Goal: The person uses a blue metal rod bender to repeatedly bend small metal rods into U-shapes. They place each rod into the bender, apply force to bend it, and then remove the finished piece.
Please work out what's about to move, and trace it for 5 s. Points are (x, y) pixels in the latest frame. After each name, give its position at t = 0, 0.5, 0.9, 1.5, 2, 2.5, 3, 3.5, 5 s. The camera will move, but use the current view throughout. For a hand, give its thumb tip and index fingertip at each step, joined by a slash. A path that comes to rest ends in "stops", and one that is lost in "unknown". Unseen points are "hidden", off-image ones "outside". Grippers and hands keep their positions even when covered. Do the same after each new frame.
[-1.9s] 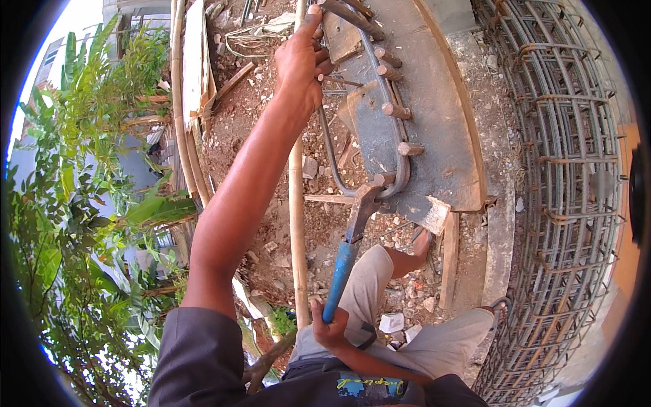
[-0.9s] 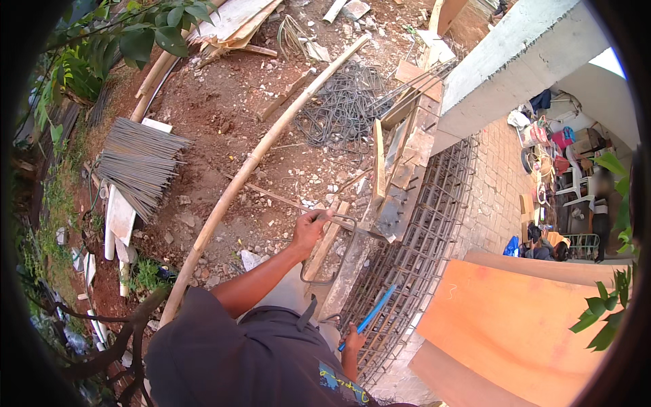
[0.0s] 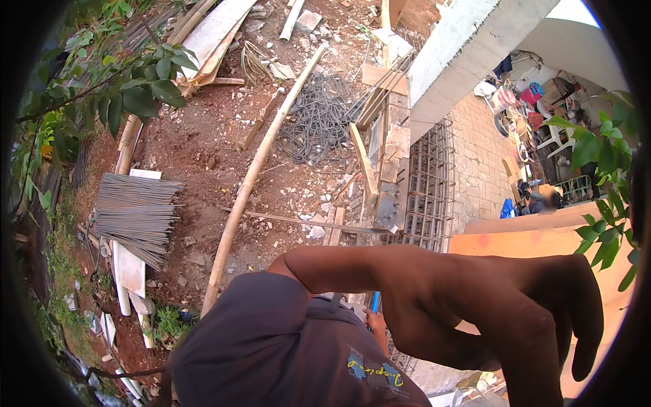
blue metal rod bender: (375, 301) (388, 309) (402, 317) (401, 315) (400, 304) (387, 310) (376, 323) (373, 315) (394, 334)
thin steel rod: hidden hidden hidden hidden hidden (376, 91) (373, 85) (381, 79) (384, 213)
right hand: (365, 317)/(367, 324) (384, 326)/(386, 331) (392, 330)/(392, 334) (393, 328)/(393, 332) (392, 327)/(392, 330) (371, 338)/(374, 337) (361, 346)/(362, 355) (368, 333)/(368, 341) (388, 357)/(386, 354)

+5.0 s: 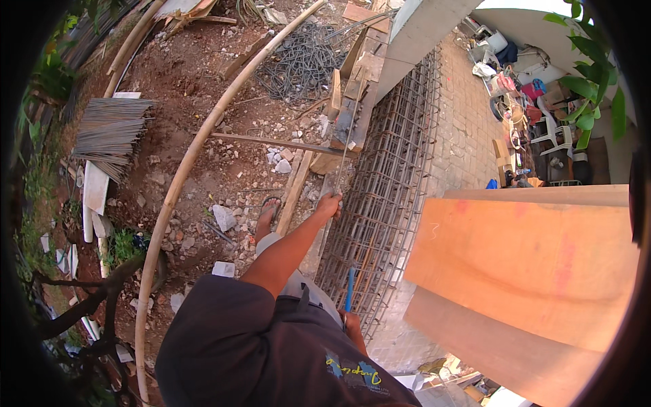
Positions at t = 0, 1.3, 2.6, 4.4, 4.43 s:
blue metal rod bender: (350, 288) (350, 277) (379, 176) (317, 189) (315, 189)
thin steel rod: (349, 137) (348, 150) (348, 151) (347, 144) (347, 145)
left hand: (340, 194)/(340, 202) (329, 201)/(331, 215) (325, 213)/(325, 227) (271, 140)/(253, 143) (270, 137)/(253, 140)
right hand: (340, 314)/(338, 311) (345, 302)/(350, 304) (401, 194)/(406, 201) (307, 208)/(294, 221) (303, 207)/(290, 221)

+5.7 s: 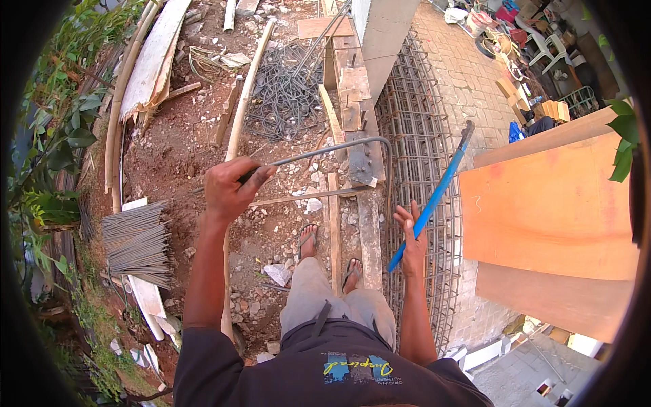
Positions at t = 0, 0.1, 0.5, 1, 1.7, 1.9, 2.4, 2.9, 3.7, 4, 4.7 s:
blue metal rod bender: (432, 200) (415, 209) (391, 213) (391, 214) (405, 213) (407, 202) (402, 204) (400, 212) (367, 233) (359, 232) (350, 238)
thin steel rod: (387, 143) (379, 136) (365, 155) (367, 155) (362, 152) (361, 150) (360, 151) (362, 153) (363, 154) (365, 153) (361, 147)
left hand: (273, 170)/(261, 172) (289, 160)/(274, 166) (304, 158)/(289, 160) (306, 154)/(294, 154) (301, 149)/(288, 149) (298, 149)/(284, 148) (298, 149)/(283, 149) (300, 148)/(286, 151) (345, 198)/(333, 141) (342, 191)/(336, 143) (339, 167)/(341, 148)
right hand: (407, 221)/(413, 206) (396, 227)/(393, 219) (375, 224)/(371, 230) (373, 225)/(369, 233) (425, 234)/(429, 239) (428, 217)/(434, 226) (422, 220)/(433, 227) (421, 233)/(432, 246) (375, 264)/(376, 280) (358, 269)/(357, 286) (307, 259)/(308, 273)

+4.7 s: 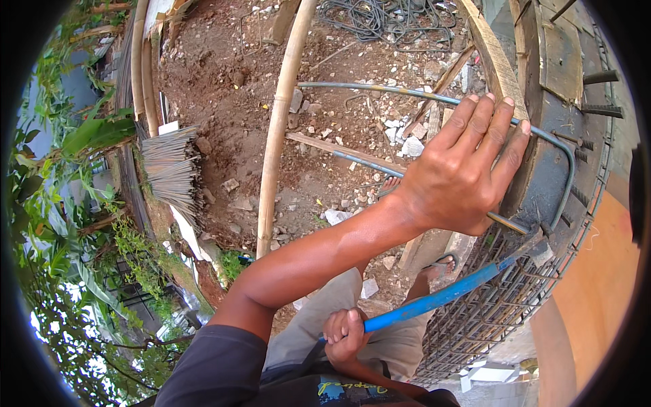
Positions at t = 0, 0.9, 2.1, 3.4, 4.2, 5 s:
blue metal rod bender: (442, 296) (523, 318) (535, 281) (489, 267) (471, 274) (414, 247)
thin steel rod: (571, 163) (611, 139) (552, 66) (533, 64) (530, 88) (541, 101)
left hand: (496, 177)/(520, 126) (485, 214)/(491, 172) (526, 11)/(504, 19) (508, 1)/(492, 6) outside/(495, 8) outside/(492, 6)
right hand: (355, 311)/(347, 332) (454, 351)/(451, 364) (528, 342)/(524, 351) (475, 322)/(473, 332) (437, 344)/(439, 358) (354, 296)/(352, 313)

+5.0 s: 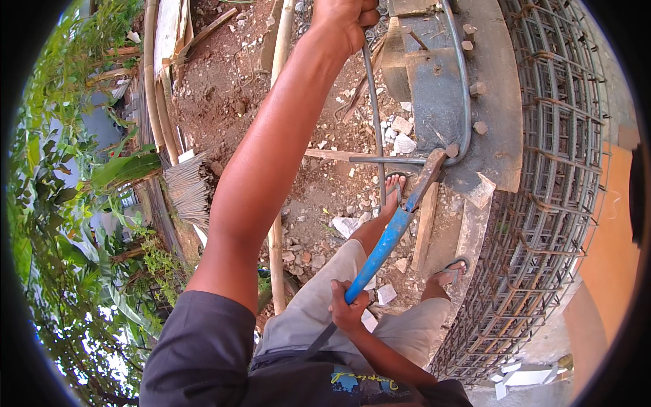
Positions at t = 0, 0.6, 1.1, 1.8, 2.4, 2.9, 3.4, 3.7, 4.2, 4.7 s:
blue metal rod bender: (392, 232) (420, 252) (420, 256) (400, 243) (388, 235) (384, 233) (452, 283) (480, 300) (488, 284) (531, 249)
thin steel rod: (456, 41) (445, 9) (452, 13) (458, 18) (459, 25) (463, 35) (386, 27) (393, 80) (395, 62) (394, 58)
left hand: outside outside outside outside outside outside (254, 25)/(288, 22) (296, 132)/(307, 122) (310, 83)/(325, 99) (323, 66)/(320, 80)
right hand: (333, 282)/(333, 300) (376, 311)/(381, 326) (382, 323)/(387, 340) (333, 297)/(338, 319) (319, 285)/(322, 306) (318, 278)/(317, 298) (403, 341)/(403, 352) (414, 349)/(412, 358) (449, 356)/(441, 361) (546, 321)/(553, 329)

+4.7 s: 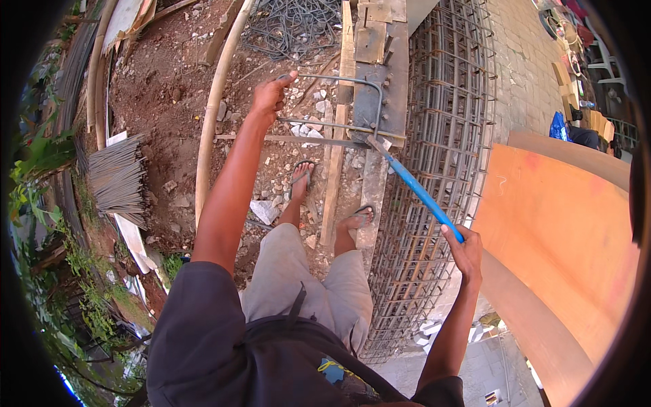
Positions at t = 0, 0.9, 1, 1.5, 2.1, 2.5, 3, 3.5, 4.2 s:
blue metal rod bender: (419, 190) (352, 190) (358, 194) (369, 195) (349, 192) (305, 171) (374, 228) (368, 240) (374, 238)
thin steel rod: (341, 78) (338, 75) (337, 75) (334, 66) (337, 70) (336, 77) (322, 101) (375, 58) (393, 79)
left hand: (296, 74)/(289, 82) (287, 74)/(278, 85) (290, 73)/(280, 84) (290, 67)/(282, 77) (290, 69)/(279, 81) (290, 73)/(281, 84) (256, 122)/(275, 109) (336, 45)/(355, 34) (369, 40)/(358, 46)
right hand: (443, 230)/(451, 240) (355, 237)/(358, 247) (354, 239)/(354, 251) (370, 245)/(372, 260) (331, 248)/(338, 262) (262, 195)/(260, 210) (348, 275)/(348, 284) (329, 267)/(327, 279) (338, 286)/(342, 296)

